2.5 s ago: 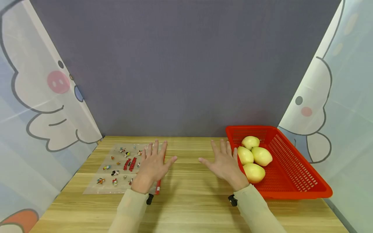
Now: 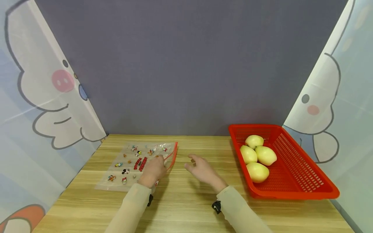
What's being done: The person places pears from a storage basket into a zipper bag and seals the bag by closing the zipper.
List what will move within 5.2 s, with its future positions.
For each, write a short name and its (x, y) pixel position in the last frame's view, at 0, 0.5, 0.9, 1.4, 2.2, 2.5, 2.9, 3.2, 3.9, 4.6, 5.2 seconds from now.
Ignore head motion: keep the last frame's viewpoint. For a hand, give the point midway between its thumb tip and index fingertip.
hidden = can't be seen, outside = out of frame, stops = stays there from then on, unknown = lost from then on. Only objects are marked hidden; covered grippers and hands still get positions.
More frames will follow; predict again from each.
clear zipper bag with red zip and cartoon prints: (138, 166) (144, 165) (149, 166) (154, 166) (162, 165) (164, 164) (173, 163) (174, 163) (174, 165) stops
left hand: (160, 169) (166, 167) (172, 166) (178, 165) (183, 157) (178, 151) (173, 148) (167, 148) (167, 153) (170, 156) (162, 151)
right hand: (185, 162) (184, 164) (183, 166) (185, 165) (192, 162) (193, 162) (197, 161) (202, 160) (200, 158) (200, 157) (208, 157)

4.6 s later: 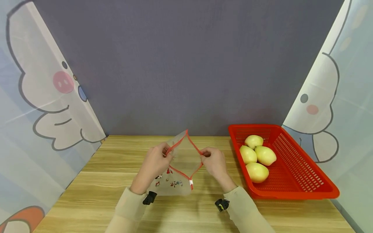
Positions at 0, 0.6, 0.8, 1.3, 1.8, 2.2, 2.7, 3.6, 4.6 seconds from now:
left hand: (170, 156) (161, 151) (161, 151) (169, 151) (172, 151) (173, 152) stops
right hand: (200, 157) (208, 157) (209, 157) (208, 158) (207, 165) (215, 166) (228, 164) (244, 156) (251, 169)

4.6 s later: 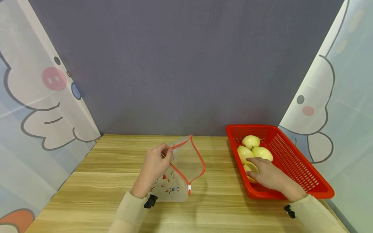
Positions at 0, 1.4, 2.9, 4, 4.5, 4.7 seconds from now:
yellow pear: (254, 173) (256, 178) (259, 170) (258, 165) (252, 161) (250, 160)
right hand: (249, 170) (254, 183) (255, 173) (254, 163) (247, 159) (246, 158)

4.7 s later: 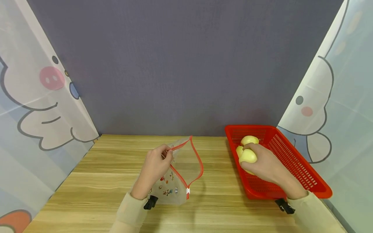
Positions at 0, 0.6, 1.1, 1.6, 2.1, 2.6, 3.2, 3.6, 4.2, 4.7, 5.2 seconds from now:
yellow pear: (250, 160) (240, 153) (227, 148) (215, 151) (204, 155) (199, 159) (197, 159) (197, 160) (192, 165) (167, 179) (167, 179)
right hand: (245, 158) (235, 151) (222, 148) (209, 149) (198, 153) (193, 158) (191, 159) (190, 159) (188, 157) (190, 156) (192, 162)

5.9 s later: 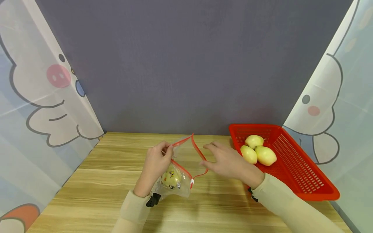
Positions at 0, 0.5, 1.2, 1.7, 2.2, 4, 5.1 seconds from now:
yellow pear: (266, 155) (266, 155) (266, 155) (266, 155) (266, 155) (271, 164) (271, 159)
right hand: (202, 157) (213, 150) (231, 141) (241, 138) (250, 139) (264, 165) (264, 161)

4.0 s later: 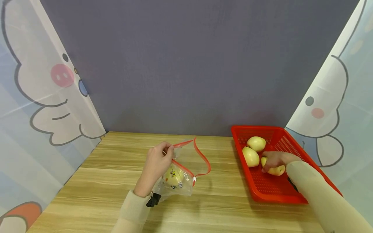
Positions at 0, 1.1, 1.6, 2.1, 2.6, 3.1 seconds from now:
yellow pear: (273, 166) (273, 161) (271, 158) (267, 152) (258, 145) hidden
left hand: (172, 152) (174, 148) (175, 141) (174, 142) (172, 143) unknown
right hand: (266, 166) (266, 163) (263, 157) (257, 152) (251, 146) unknown

